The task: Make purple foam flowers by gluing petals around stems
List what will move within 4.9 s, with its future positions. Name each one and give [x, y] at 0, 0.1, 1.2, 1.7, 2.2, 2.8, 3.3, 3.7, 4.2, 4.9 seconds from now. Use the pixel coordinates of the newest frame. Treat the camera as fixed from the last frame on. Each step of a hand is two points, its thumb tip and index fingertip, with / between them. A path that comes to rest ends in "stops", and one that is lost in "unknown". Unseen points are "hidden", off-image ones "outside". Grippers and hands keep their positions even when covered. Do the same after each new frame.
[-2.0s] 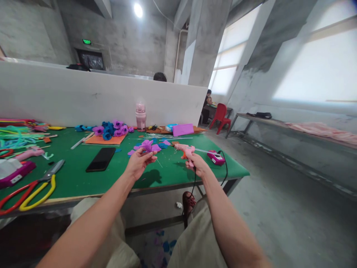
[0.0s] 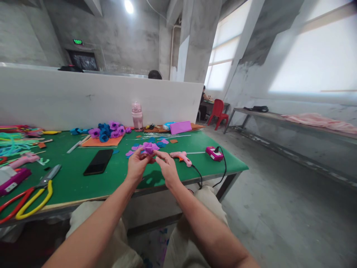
purple foam flower: [149, 149] [149, 149] [153, 150] [154, 149] [156, 149] [154, 150] [153, 149] [152, 150] [151, 149] [157, 150]
left hand: [156, 154]/[151, 149] [155, 154]/[151, 148] [159, 159]/[156, 151] [161, 160]/[157, 152] [156, 157]/[155, 155] [157, 157]/[156, 155] [157, 156]/[157, 155] [157, 156]/[157, 154] [156, 156]/[155, 153] [160, 160]/[159, 156]
right hand: [156, 158]/[152, 151] [155, 160]/[151, 151] [157, 156]/[159, 156] [158, 154]/[161, 153] [161, 153]/[162, 151] [159, 154]/[162, 154] [158, 155]/[160, 155] [157, 156]/[159, 154] [156, 159]/[156, 159] [157, 161]/[157, 160]

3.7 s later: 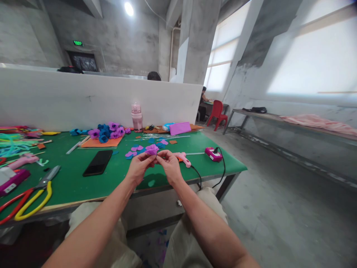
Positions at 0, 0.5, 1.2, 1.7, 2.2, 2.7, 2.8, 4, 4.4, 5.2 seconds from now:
right hand: [156, 157]/[159, 155] [155, 159]/[156, 159] [156, 161]/[156, 160] [159, 157]/[159, 157] [161, 152]/[158, 157] [164, 152]/[164, 156] [163, 153]/[162, 156] [160, 156]/[157, 155] stops

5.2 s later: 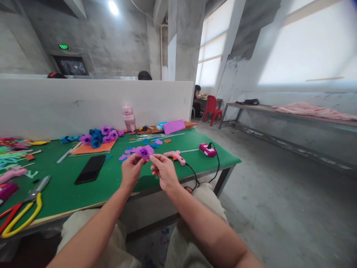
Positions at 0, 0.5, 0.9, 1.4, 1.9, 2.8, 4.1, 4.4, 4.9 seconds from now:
purple foam flower: [144, 153] [145, 153] [146, 153] [147, 154] [147, 154] [148, 157] [151, 154] [156, 149] [149, 154]
left hand: [147, 158]/[146, 158] [146, 159]/[147, 159] [147, 159]/[147, 159] [147, 160]/[147, 159] [148, 159]/[148, 160] [151, 161]/[151, 159] [154, 167]/[155, 169] [147, 161]/[148, 159] [141, 161]/[145, 156]
right hand: [150, 156]/[150, 157] [151, 157]/[151, 158] [149, 158]/[150, 159] [150, 157]/[150, 158] [149, 158]/[150, 160] [156, 151]/[150, 158] [150, 162]/[150, 163] [153, 159]/[153, 162] [150, 162]/[149, 165]

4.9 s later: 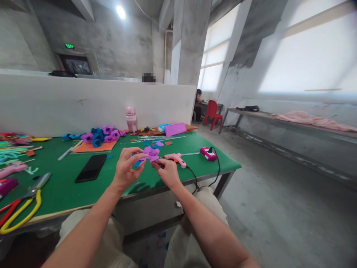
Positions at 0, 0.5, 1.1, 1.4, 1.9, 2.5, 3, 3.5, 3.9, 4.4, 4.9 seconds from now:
purple foam flower: [152, 155] [150, 155] [152, 156] [151, 156] [151, 156] [159, 157] [154, 156] [148, 155] [149, 155] stops
left hand: [144, 161]/[148, 156] [145, 162]/[148, 160] [144, 164]/[147, 161] [144, 164]/[149, 163] [145, 164]/[150, 162] [146, 161]/[148, 157] [154, 167]/[156, 165] [152, 164]/[151, 160] stops
right hand: [152, 163]/[151, 166] [151, 165]/[149, 167] [153, 163]/[150, 165] [152, 164]/[150, 168] [154, 163]/[152, 167] [157, 162]/[153, 167] [151, 166]/[152, 171] [152, 166]/[151, 168] [159, 155]/[157, 154] [156, 158]/[159, 159] [157, 157]/[160, 158]

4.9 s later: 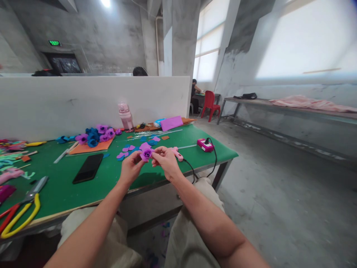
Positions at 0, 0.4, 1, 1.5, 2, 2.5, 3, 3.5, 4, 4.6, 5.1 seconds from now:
purple foam flower: [146, 153] [146, 154] [148, 155] [147, 154] [145, 153] [145, 154] [145, 152] [143, 152] [133, 149] [141, 154] [133, 148]
left hand: [149, 159]/[146, 156] [148, 159]/[146, 155] [147, 160]/[148, 157] [147, 160]/[146, 156] [148, 158]/[146, 155] [148, 160]/[146, 157] [148, 158]/[146, 155] [147, 156]/[145, 154] [141, 154]/[139, 154] [143, 159]/[143, 155] [136, 153]/[134, 154]
right hand: [150, 153]/[154, 153] [155, 147]/[154, 153] [154, 151]/[152, 154] [154, 150]/[154, 152] [152, 154]/[152, 153] [152, 152]/[152, 153] [153, 149]/[152, 153] [149, 153]/[149, 156] [146, 162]/[143, 161] [148, 160]/[144, 158] [149, 159]/[146, 161]

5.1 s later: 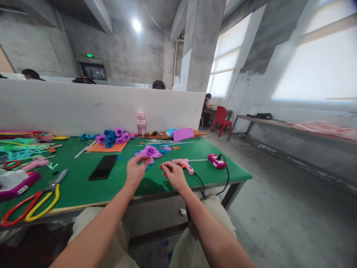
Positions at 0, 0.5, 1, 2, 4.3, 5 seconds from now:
purple foam flower: [150, 153] [143, 155] [154, 151] [152, 165] [156, 165] [158, 167]
yellow-handled scissors: [50, 194] [50, 194] [50, 194] [50, 194] [130, 188] [140, 187]
left hand: [152, 159]/[150, 159] [145, 162]/[143, 164] [152, 158]/[148, 161] [149, 165]/[152, 165] [129, 191]/[135, 172] [140, 188]/[147, 170]
right hand: [163, 166]/[160, 168] [150, 166]/[151, 163] [161, 150]/[159, 152] [157, 154]/[153, 159] stops

